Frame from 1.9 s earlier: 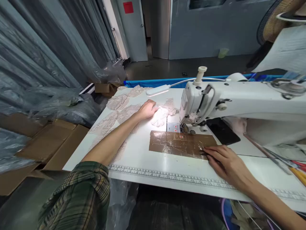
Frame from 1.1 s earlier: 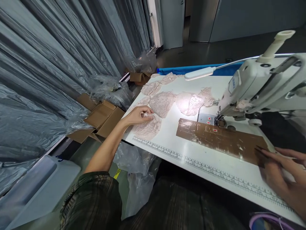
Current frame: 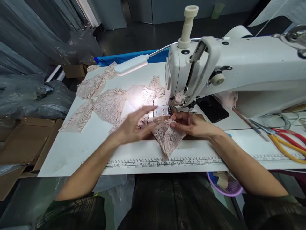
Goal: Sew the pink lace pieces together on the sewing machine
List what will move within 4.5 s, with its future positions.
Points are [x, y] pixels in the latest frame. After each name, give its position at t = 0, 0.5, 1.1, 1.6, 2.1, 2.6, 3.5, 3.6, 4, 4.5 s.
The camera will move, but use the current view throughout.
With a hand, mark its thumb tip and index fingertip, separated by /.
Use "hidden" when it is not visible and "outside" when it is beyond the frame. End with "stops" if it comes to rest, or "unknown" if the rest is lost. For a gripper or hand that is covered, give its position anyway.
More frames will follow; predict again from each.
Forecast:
pink lace cup piece: [167, 136] [161, 136] [159, 137] [179, 162] [185, 139] [185, 140] [186, 143] [186, 143] [186, 143] [195, 133]
pink lace cup piece: hidden hidden hidden [126, 128] [126, 128] [141, 135] [137, 144] [141, 144] [146, 136] [148, 137]
left hand: [152, 125]/[157, 110] [153, 131]/[153, 114] [157, 129]/[156, 129] [164, 143]/[173, 127] [143, 117]/[144, 113] [152, 138]/[152, 122] [136, 132]/[124, 126] [140, 131]/[130, 126] [138, 123]/[138, 121] [145, 124]/[146, 120]
right hand: [171, 127]/[172, 127] [179, 119]/[179, 118] [178, 120]/[178, 129] [181, 154]/[173, 151] [185, 126]/[188, 127] unknown

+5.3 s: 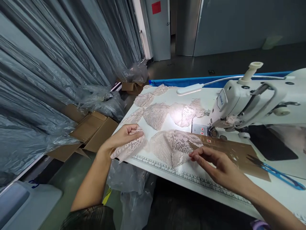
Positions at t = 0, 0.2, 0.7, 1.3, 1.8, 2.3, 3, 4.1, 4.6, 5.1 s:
pink lace cup piece: [128, 147] [127, 144] [192, 157] [275, 142] [277, 141] stops
pink lace cup piece: [178, 147] [180, 142] [180, 142] [186, 145] [184, 146] [171, 148] [171, 153] hidden hidden hidden
pink lace cup piece: [156, 115] [156, 115] [156, 115] [156, 115] [156, 115] [159, 115] [185, 134] [203, 154] [190, 150] [192, 147]
left hand: [145, 136]/[142, 140] [134, 135]/[130, 137] [198, 160]/[196, 159] [183, 152]/[189, 142] [171, 136]/[174, 133] [158, 118]/[157, 122] [188, 128]/[186, 128] [199, 139]/[192, 131] [191, 137]/[191, 132] [185, 128]/[185, 125]
right hand: [194, 158]/[190, 160] [199, 157]/[195, 159] [196, 172]/[186, 151] outside/[303, 138] [215, 153]/[204, 147] [171, 171]/[167, 158] [217, 145]/[209, 142] [239, 152]/[243, 152] [219, 147]/[211, 144] [220, 147]/[219, 145]

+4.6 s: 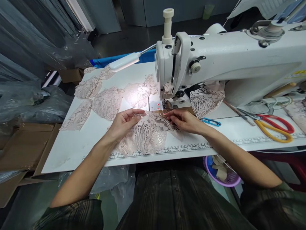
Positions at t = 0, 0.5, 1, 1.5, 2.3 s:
pink lace cup piece: [148, 131] [151, 126] [153, 127] stops
left hand: [144, 119]/[144, 114] [136, 111]/[138, 108] [156, 120]/[161, 115] [158, 125]/[163, 119] [158, 125]/[160, 119]
right hand: [171, 119]/[165, 118] [172, 118]/[172, 116] [162, 130]/[159, 128] [174, 114]/[169, 115] [171, 124]/[163, 123]

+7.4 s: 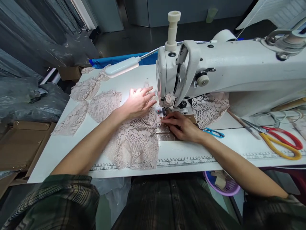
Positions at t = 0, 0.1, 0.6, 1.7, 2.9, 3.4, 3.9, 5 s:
pink lace cup piece: [139, 147] [139, 147] [139, 147] [139, 147] [139, 147] [151, 133] [149, 130] [152, 131]
pink lace cup piece: [147, 117] [148, 117] [147, 114] [146, 110] [150, 102] [148, 99] stops
left hand: [153, 102]/[151, 102] [151, 101]/[151, 101] [161, 121]/[163, 112] [160, 119]/[161, 120] [153, 106]/[156, 101] [157, 139]/[163, 118] [158, 139]/[162, 137] [163, 135]/[163, 135]

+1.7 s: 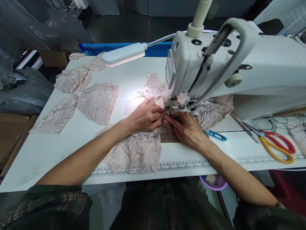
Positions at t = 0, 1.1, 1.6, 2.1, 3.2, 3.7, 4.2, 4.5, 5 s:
pink lace cup piece: [141, 151] [141, 151] [154, 136] [152, 132] [155, 133] [156, 134] [154, 130] [155, 132] [152, 132]
pink lace cup piece: [148, 109] [153, 100] [151, 96] stops
left hand: [162, 119]/[163, 120] [155, 104]/[158, 99] [158, 141]/[166, 119] [161, 142]/[165, 140] [166, 137]/[165, 138] [161, 134]/[158, 133] [163, 138]/[163, 138] [161, 132]/[162, 132] [161, 129]/[158, 127]

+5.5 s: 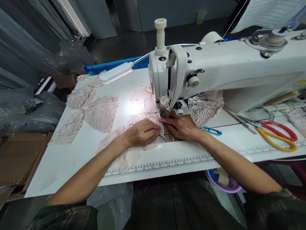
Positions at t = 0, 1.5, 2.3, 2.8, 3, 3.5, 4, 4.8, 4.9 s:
left hand: [158, 133]/[160, 134] [161, 133]/[161, 133] [160, 133]/[162, 132] [161, 133]/[162, 133] [161, 133]/[162, 132] [161, 133]/[163, 131] [159, 130]/[161, 124] [159, 130]/[161, 121] [159, 130]/[161, 121]
right hand: [167, 125]/[159, 121] [170, 127]/[160, 122] [172, 127]/[162, 124] [171, 131]/[161, 131] stops

